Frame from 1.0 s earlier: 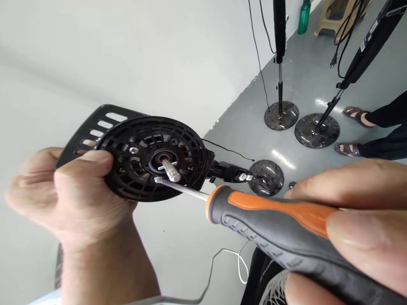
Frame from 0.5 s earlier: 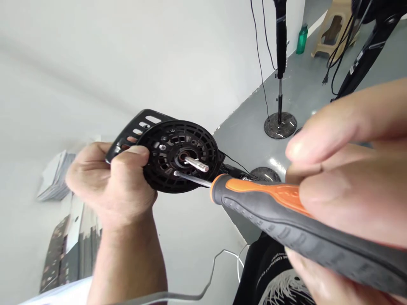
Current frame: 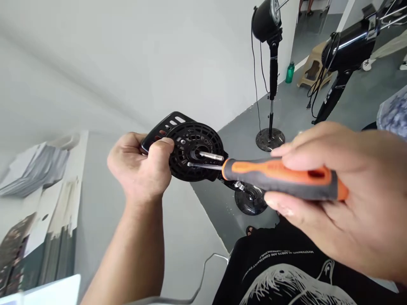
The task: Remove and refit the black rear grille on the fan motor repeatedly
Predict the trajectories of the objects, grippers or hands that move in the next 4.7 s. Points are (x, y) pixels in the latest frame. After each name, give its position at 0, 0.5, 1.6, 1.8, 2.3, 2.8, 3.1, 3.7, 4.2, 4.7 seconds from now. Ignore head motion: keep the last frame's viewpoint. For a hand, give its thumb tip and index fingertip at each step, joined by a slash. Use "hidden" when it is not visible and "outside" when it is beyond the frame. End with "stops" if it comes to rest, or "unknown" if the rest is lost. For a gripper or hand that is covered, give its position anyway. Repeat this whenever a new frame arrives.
orange and gray screwdriver: (267, 175) (263, 169) (274, 186) (269, 163) (272, 185) (272, 171) (273, 178) (269, 155) (277, 181) (272, 157)
small silver screw: (189, 164) (178, 174) (185, 176) (184, 178) (191, 174) (190, 177) (193, 175) (195, 172) (201, 177) (205, 172)
left hand: (164, 140)/(158, 148) (174, 138)/(166, 144) (180, 135)/(172, 142) (180, 135)/(173, 141) (180, 135)/(172, 141) stops
right hand: (265, 175)/(281, 173) (272, 186)/(283, 143) (280, 196)/(273, 168) (280, 187)/(296, 136) (281, 184)/(283, 159) (280, 186)/(277, 142) (283, 186)/(281, 141) (283, 170)/(289, 132) (283, 193)/(261, 153) (286, 164)/(283, 149)

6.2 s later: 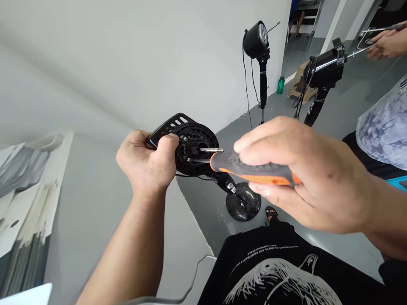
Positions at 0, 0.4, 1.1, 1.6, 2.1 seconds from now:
orange and gray screwdriver: (243, 166) (244, 164) (242, 146) stops
right hand: (256, 176)/(230, 160) (261, 167)/(242, 152) (251, 148)/(260, 141) (249, 144)/(257, 137) (248, 142)/(259, 139)

